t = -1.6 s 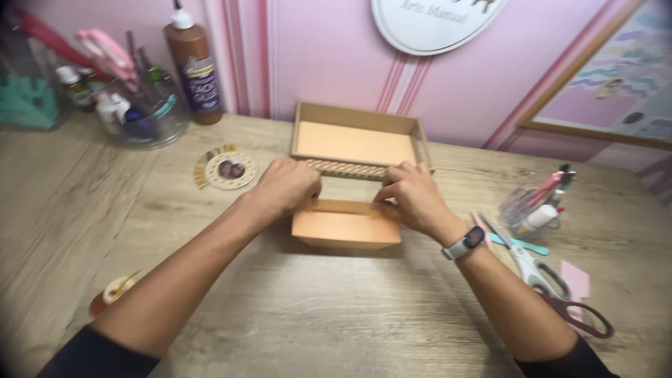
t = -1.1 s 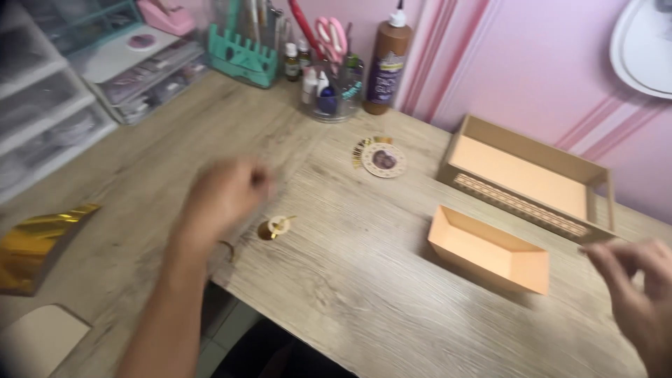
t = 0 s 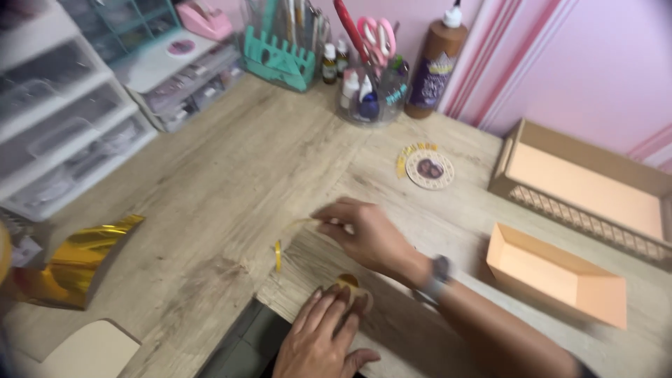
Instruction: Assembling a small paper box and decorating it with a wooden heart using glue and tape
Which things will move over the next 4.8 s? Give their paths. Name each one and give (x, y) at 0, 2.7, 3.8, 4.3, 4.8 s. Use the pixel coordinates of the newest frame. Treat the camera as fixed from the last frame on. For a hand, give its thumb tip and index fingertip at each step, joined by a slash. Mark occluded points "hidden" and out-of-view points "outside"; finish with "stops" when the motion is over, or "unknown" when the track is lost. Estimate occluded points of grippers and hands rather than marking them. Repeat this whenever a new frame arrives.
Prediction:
round wooden heart cutout: (360, 298) hidden outside stops
gold foil circle: (348, 281) (504, 356) stops
large yellow tape roll: (3, 252) (14, 275) outside outside outside
left hand: (386, 357)/(360, 307) (41, 344)/(73, 295) outside outside/(446, 363) outside

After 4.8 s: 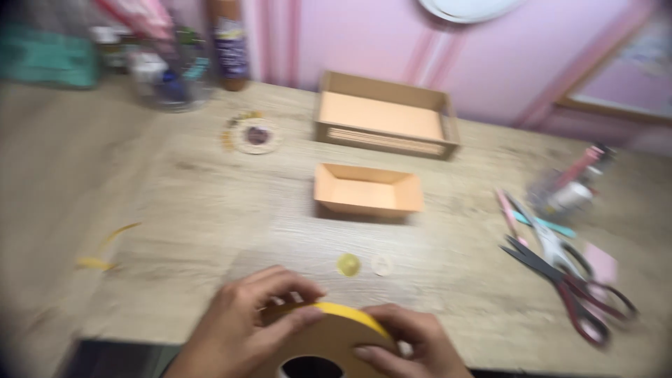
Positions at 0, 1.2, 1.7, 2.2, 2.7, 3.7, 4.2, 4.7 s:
large yellow tape roll: (318, 355) (193, 213) (239, 199) (240, 198) (259, 194) (87, 217) stops
red-handled scissors: (562, 283) (568, 282) (517, 250) (364, 229) (344, 227) (493, 232) (431, 305) (423, 331)
small piece of yellow tape: hidden hidden hidden hidden hidden hidden (330, 265) (342, 271)
left hand: (321, 310)/(321, 303) (161, 206)/(160, 180) (228, 224)/(206, 156) (228, 226)/(217, 203) (242, 240)/(229, 212) unknown
right hand: (360, 346)/(357, 313) (590, 327)/(596, 292) (521, 305)/(538, 256) (398, 285)/(398, 245) (402, 264)/(381, 241) (481, 288)/(493, 274) (444, 361)/(452, 350) outside/(461, 377)

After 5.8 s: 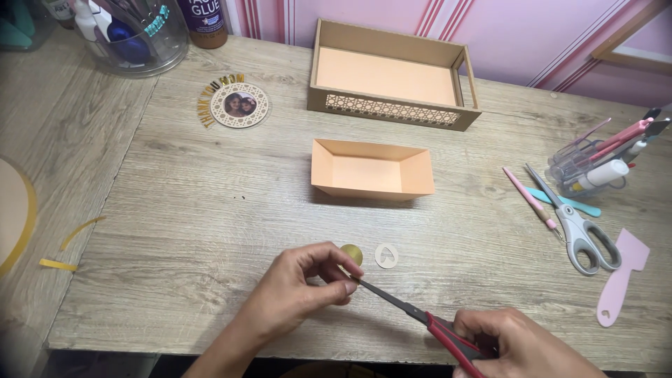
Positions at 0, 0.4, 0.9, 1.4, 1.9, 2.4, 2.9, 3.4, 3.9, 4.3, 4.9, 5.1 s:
red-handled scissors: (428, 319) (443, 319) (432, 322) (432, 317) (505, 264) (548, 247) stops
small piece of yellow tape: (352, 278) (347, 255) (351, 287) (355, 285) (372, 270) (380, 257) (397, 261) (413, 244) (390, 256) stops
left hand: (354, 289)/(360, 278) (352, 289)/(350, 282) (350, 300)/(353, 280) (352, 298)/(356, 278) (367, 278)/(364, 243) (365, 274)/(353, 230) (381, 285)/(373, 247) (377, 286)/(391, 237) (368, 263)/(383, 214) (377, 261)/(376, 215) (376, 257)/(376, 213) (379, 262)/(372, 211)
right hand: (447, 371)/(477, 358) (463, 374)/(497, 354) (457, 372)/(488, 356) (456, 375)/(491, 349) (512, 310)/(522, 299) (497, 271)/(496, 265) (405, 269)/(400, 266) (416, 243)/(413, 247) (391, 252)/(394, 260) (390, 256)/(395, 264) (387, 261)/(396, 254) (386, 265)/(392, 260)

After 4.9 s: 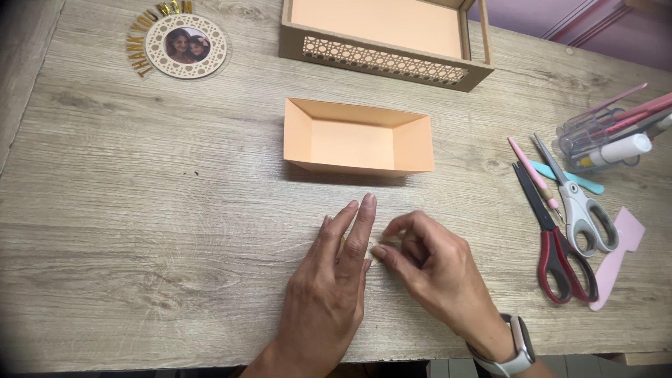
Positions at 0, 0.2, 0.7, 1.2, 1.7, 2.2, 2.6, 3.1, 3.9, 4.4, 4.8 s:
left hand: (365, 254)/(368, 205) (368, 259)/(365, 204) (356, 273)/(336, 196) (350, 282)/(347, 227) (365, 314)/(380, 290) (375, 308)/(386, 284) (376, 305)/(386, 287) (352, 304)/(381, 275) (363, 306)/(392, 255) (338, 281)/(365, 259) (363, 301)/(378, 266)
right hand: (377, 254)/(388, 245) (376, 259)/(383, 253) (387, 234)/(385, 231) (406, 240)/(403, 235) (367, 244)/(366, 246) (371, 249)/(366, 245) (391, 251)/(369, 236) (388, 260)/(377, 241) (405, 262)/(402, 259) (415, 256)/(413, 261) (391, 251)/(391, 261)

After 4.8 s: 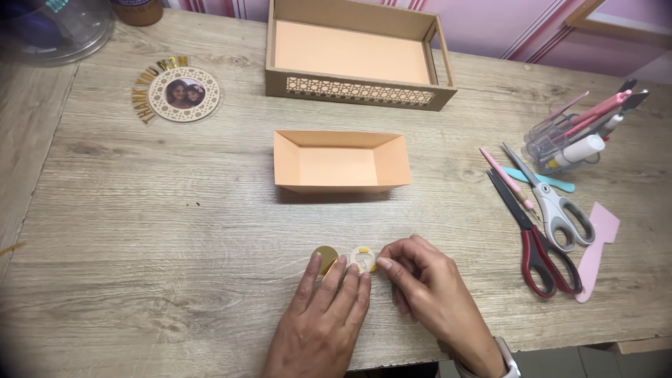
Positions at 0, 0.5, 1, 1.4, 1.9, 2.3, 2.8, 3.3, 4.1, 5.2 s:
round wooden heart cutout: (363, 259) (362, 258) (362, 258) (363, 295) (354, 315) (367, 284) (365, 291) (365, 289) (359, 294) (357, 294)
small piece of yellow tape: (363, 250) (363, 250) (363, 250) (365, 292) (356, 317) (369, 278) (367, 284) (367, 282) (354, 291) hidden
left hand: (357, 308)/(368, 276) (359, 306)/(370, 268) (364, 304)/(371, 271) (386, 342)/(367, 298) (352, 346)/(362, 333) (360, 336)/(364, 320) (359, 306)/(353, 306) (354, 304)/(353, 299) (345, 312)/(354, 297) (349, 304)/(340, 299)
right hand: (380, 261)/(381, 271) (374, 260)/(379, 266) (368, 259)/(385, 265) (385, 256)/(378, 249) (390, 284)/(368, 258) (382, 289)/(368, 252) (375, 299)/(365, 263) (375, 296)/(365, 262) (370, 300)/(355, 270) (365, 314)/(357, 277)

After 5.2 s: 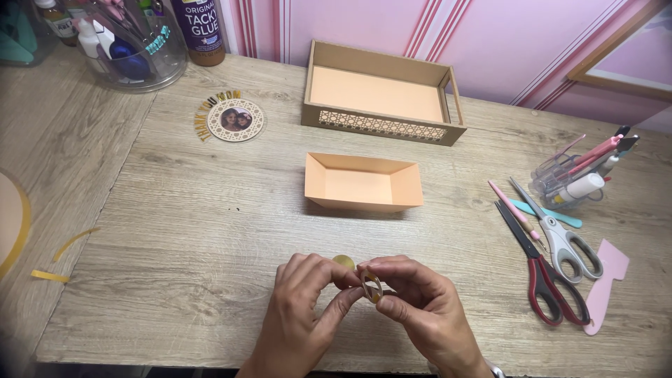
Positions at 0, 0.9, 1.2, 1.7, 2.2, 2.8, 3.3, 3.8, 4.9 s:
round wooden heart cutout: (371, 285) (367, 284) (365, 286) (364, 281) (364, 285) (381, 270) (369, 275) (362, 283) (370, 281)
left hand: (364, 292)/(356, 288) (351, 293)/(348, 293) (356, 289)/(351, 282) (342, 289)/(337, 283) (354, 286)/(348, 285) (100, 279)/(94, 272) (124, 243)/(152, 215) (357, 280)/(352, 271) (56, 239)/(58, 225)
right hand: (377, 304)/(371, 270) (374, 299)/(370, 268) (372, 302)/(369, 266) (371, 294)/(368, 263) (371, 302)/(366, 269) (386, 286)/(383, 257) (374, 287)/(369, 260) (366, 294)/(363, 268) (375, 292)/(370, 266)

